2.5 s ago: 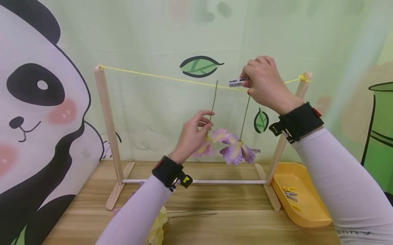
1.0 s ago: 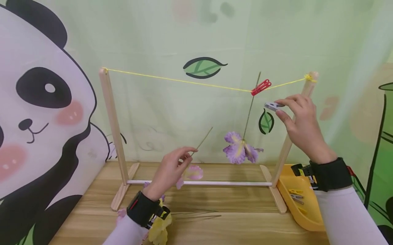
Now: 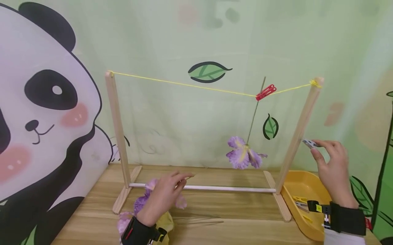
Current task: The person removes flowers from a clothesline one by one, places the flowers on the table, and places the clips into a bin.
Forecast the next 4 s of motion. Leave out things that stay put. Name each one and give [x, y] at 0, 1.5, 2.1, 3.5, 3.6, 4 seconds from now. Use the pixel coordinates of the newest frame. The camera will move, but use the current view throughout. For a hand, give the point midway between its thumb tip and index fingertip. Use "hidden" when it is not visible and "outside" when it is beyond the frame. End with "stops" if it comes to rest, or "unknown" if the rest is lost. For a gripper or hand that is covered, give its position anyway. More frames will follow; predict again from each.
pink flower with green stem: [179, 201] [153, 195] stops
gray clothespin: [309, 144] [305, 207] stops
left hand: [189, 174] [184, 198] [197, 189] [227, 137] [228, 137] [238, 131]

